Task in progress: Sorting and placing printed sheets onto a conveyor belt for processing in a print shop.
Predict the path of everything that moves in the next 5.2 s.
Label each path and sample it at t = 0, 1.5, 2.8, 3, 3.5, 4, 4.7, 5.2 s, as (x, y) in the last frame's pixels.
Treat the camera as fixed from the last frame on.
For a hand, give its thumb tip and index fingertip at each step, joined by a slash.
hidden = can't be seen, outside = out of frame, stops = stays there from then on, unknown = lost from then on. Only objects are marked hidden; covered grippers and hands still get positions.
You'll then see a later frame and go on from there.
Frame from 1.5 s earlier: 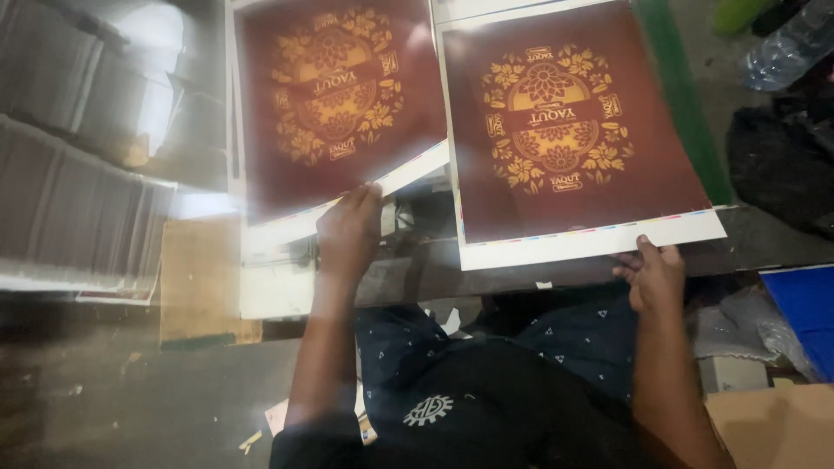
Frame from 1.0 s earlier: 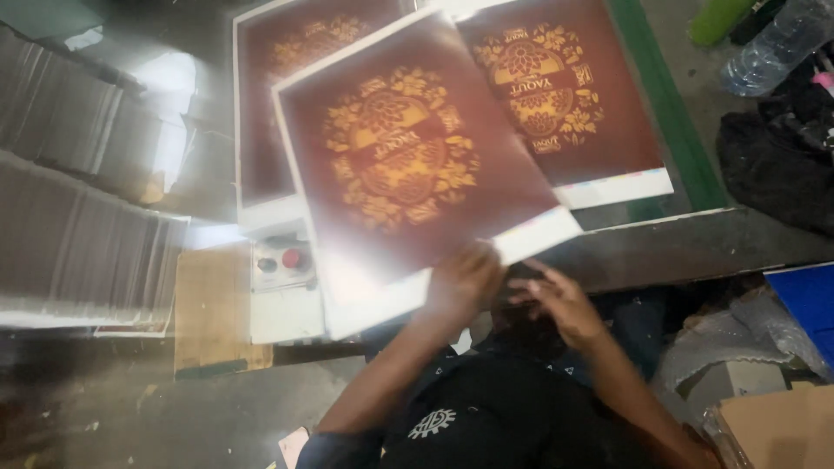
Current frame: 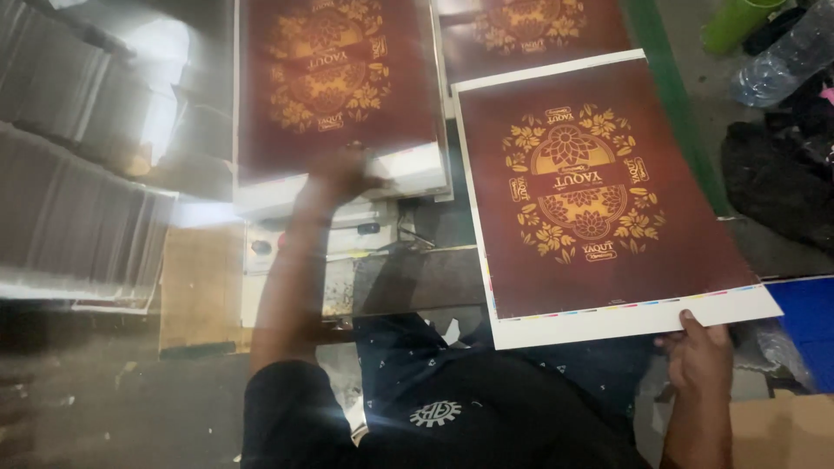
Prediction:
maroon and gold printed sheet: (580, 185) (543, 62) (543, 62) hidden hidden hidden hidden hidden
maroon and gold printed sheet: (331, 70) (436, 158) (557, 183) (548, 176) (575, 102) stops
maroon and gold printed sheet: hidden (291, 42) (335, 101) (335, 118) (352, 120) (423, 168) (570, 183) (583, 190)
maroon and gold printed sheet: hidden hidden hidden hidden (306, 31) (306, 31) (326, 76) (330, 70)
left hand: (386, 185)/(364, 154) (521, 280)/(517, 253) (374, 204)/(375, 193) (386, 224)/(386, 212) (397, 227)/(400, 209) (532, 293)/(521, 274) (385, 194)/(367, 164) (349, 154)/(351, 158)
right hand: (683, 311)/(688, 296) (544, 264)/(532, 252) (684, 315)/(687, 302) (673, 299)/(679, 288) (652, 256)/(665, 244) (541, 265)/(523, 256) (683, 305)/(688, 285) (680, 316)/(684, 301)

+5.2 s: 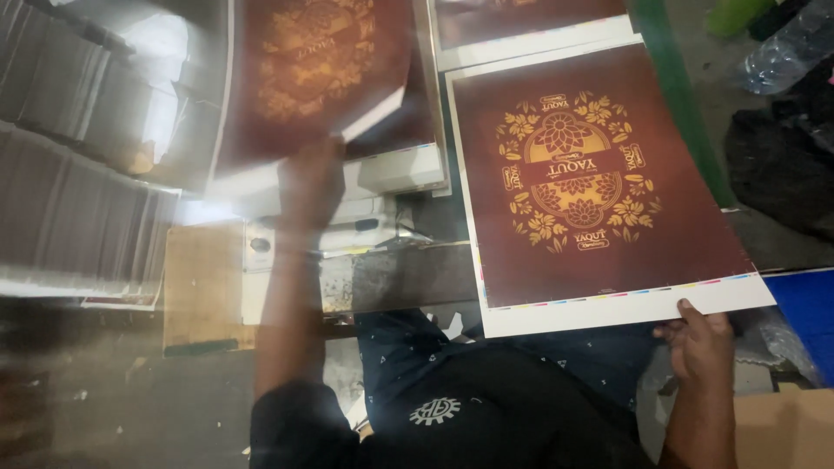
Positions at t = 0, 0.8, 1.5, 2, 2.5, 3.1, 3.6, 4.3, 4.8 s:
maroon and gold printed sheet: (577, 179) (540, 18) (540, 18) (540, 18) (540, 18) hidden hidden hidden hidden
maroon and gold printed sheet: (317, 65) (375, 138) (540, 160) (591, 188) (576, 177) (551, 107) (539, 57) outside outside
maroon and gold printed sheet: hidden (292, 20) (292, 20) (325, 79) (345, 116) (352, 117) (356, 118) (487, 145) (589, 176)
maroon and gold printed sheet: hidden hidden hidden hidden hidden outside outside outside (323, 77)
left hand: (342, 150)/(343, 155) (459, 245)/(456, 234) (398, 186)/(386, 166) (363, 170)/(354, 168) (384, 217)/(385, 207) (397, 216)/(394, 208) (410, 228)/(407, 216) (425, 207)/(419, 201) (383, 191)/(365, 167)
right hand: (682, 302)/(686, 286) (604, 251)/(603, 235) (663, 270)/(669, 249) (704, 307)/(708, 296) (678, 296)/(683, 281) (641, 233)/(656, 218) (568, 168)/(589, 143) (606, 240)/(606, 228) (696, 295)/(701, 280)

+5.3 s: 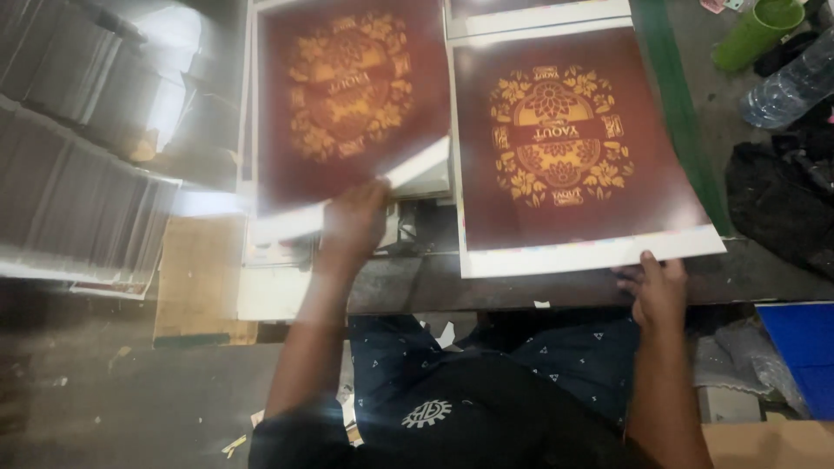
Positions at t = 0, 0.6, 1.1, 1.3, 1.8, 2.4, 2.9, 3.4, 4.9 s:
maroon and gold printed sheet: (564, 143) (583, 59) (583, 59) (583, 59) (583, 59) hidden hidden hidden hidden
maroon and gold printed sheet: (349, 94) (421, 149) (523, 170) (563, 188) (583, 196) (561, 143) (564, 91) (564, 91) hidden
maroon and gold printed sheet: hidden (343, 61) (343, 61) (343, 61) (340, 75) (358, 114) (430, 158) (527, 161) (576, 117)
maroon and gold printed sheet: hidden hidden hidden hidden hidden hidden (335, 55) (335, 55) (362, 97)
left hand: (379, 196)/(384, 190) (505, 277)/(503, 266) (399, 185)/(384, 163) (384, 194)/(368, 155) (359, 182)/(357, 175) (376, 217)/(379, 203) (503, 283)/(504, 266) (393, 191)/(370, 161) (368, 210)/(376, 189)
right hand: (645, 255)/(648, 242) (539, 269)/(531, 255) (652, 282)/(654, 264) (689, 307)/(694, 289) (697, 327)/(701, 315) (661, 265)/(666, 254) (532, 282)/(524, 263) (648, 282)/(654, 263) (672, 236)/(676, 226)

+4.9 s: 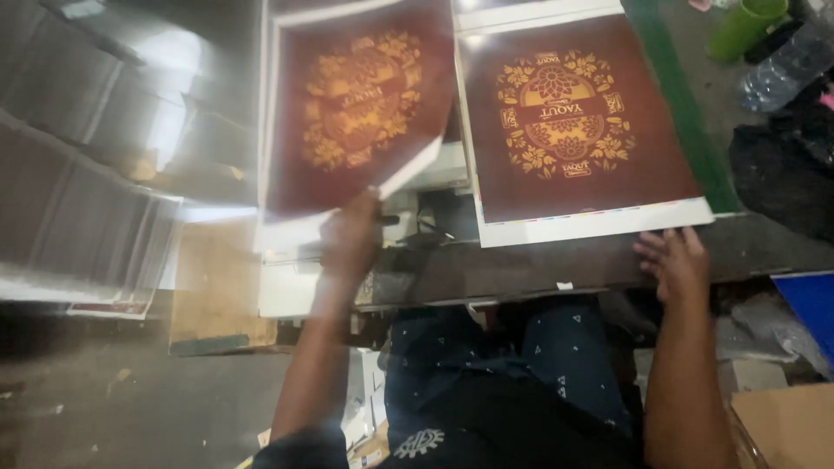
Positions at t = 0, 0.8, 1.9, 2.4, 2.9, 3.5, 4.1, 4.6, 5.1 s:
maroon and gold printed sheet: (567, 122) (550, 62) (550, 62) hidden hidden hidden hidden hidden hidden
maroon and gold printed sheet: (361, 104) (416, 248) (565, 277) outside outside outside outside outside hidden
maroon and gold printed sheet: hidden (331, 49) (331, 49) (346, 107) (349, 97) (456, 141) (575, 168) (551, 110) (551, 42)
maroon and gold printed sheet: hidden hidden hidden hidden hidden (318, 48) (340, 66) (342, 68) (336, 55)
left hand: (368, 218)/(375, 196) (510, 316)/(512, 300) (393, 201)/(367, 164) (373, 195)/(352, 182) (374, 175)/(375, 173) (429, 228)/(426, 218) (375, 177)/(364, 164) (363, 173)/(362, 175) (353, 158)/(355, 146)
right hand: (667, 235)/(669, 225) (534, 279)/(527, 272) (695, 290)/(704, 273) (668, 263)/(671, 251) (577, 272)/(572, 256) (586, 244)/(589, 230) (691, 298)/(699, 280) (646, 239)/(654, 228) (608, 241)/(615, 230)

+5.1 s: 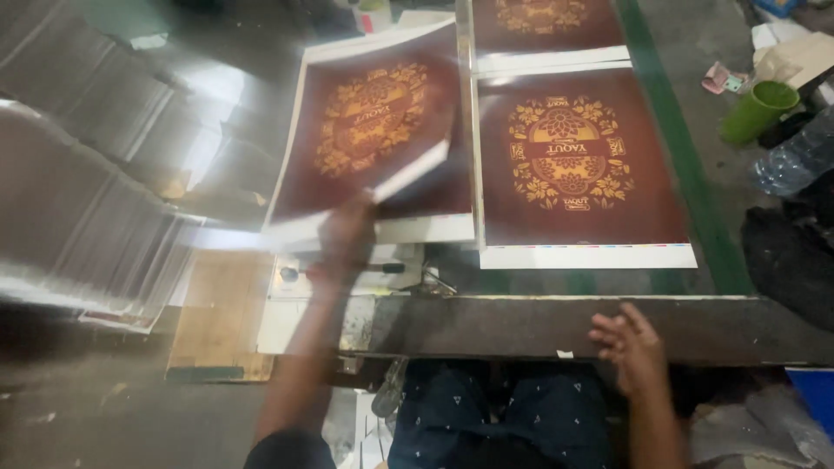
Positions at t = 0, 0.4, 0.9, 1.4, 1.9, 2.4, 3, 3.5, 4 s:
maroon and gold printed sheet: (371, 124) (448, 198) (565, 232) (588, 271) (572, 207) (423, 49) stops
maroon and gold printed sheet: hidden (351, 134) (351, 134) (373, 167) (364, 156) (350, 167) (400, 208) (563, 204) hidden
maroon and gold printed sheet: hidden hidden hidden hidden hidden (199, 132) (199, 132) (199, 132) (219, 125)
left hand: (376, 214)/(380, 203) (499, 329)/(502, 305) (410, 252)/(391, 217) (370, 238)/(371, 235) (378, 248)/(375, 239) (429, 263)/(429, 242) (459, 306)/(455, 276) (380, 253)/(367, 225) (326, 207)/(320, 199)
right hand: (623, 315)/(631, 303) (533, 302)/(527, 292) (682, 359)/(694, 339) (721, 406)/(732, 390) (675, 309)/(683, 297) (577, 325)/(575, 311) (558, 288)/(561, 282) (671, 331)/(683, 311) unknown

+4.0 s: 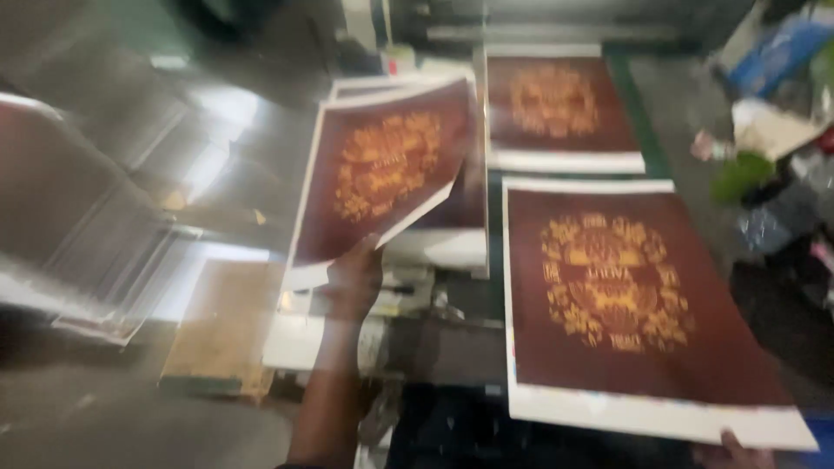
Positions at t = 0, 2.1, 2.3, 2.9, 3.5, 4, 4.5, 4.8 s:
maroon and gold printed sheet: (388, 169) (656, 327) (661, 339) (655, 244) (697, 136) stops
maroon and gold printed sheet: hidden (452, 185) (452, 185) (452, 185) (461, 179) (490, 235) (515, 237) (491, 160)
maroon and gold printed sheet: hidden hidden hidden hidden hidden hidden (513, 268) (595, 253)
left hand: (379, 247)/(374, 238) outside outside (444, 283)/(422, 251) (424, 248)/(427, 242) (534, 349)/(524, 340) (445, 266)/(443, 257) (428, 268)/(437, 249)

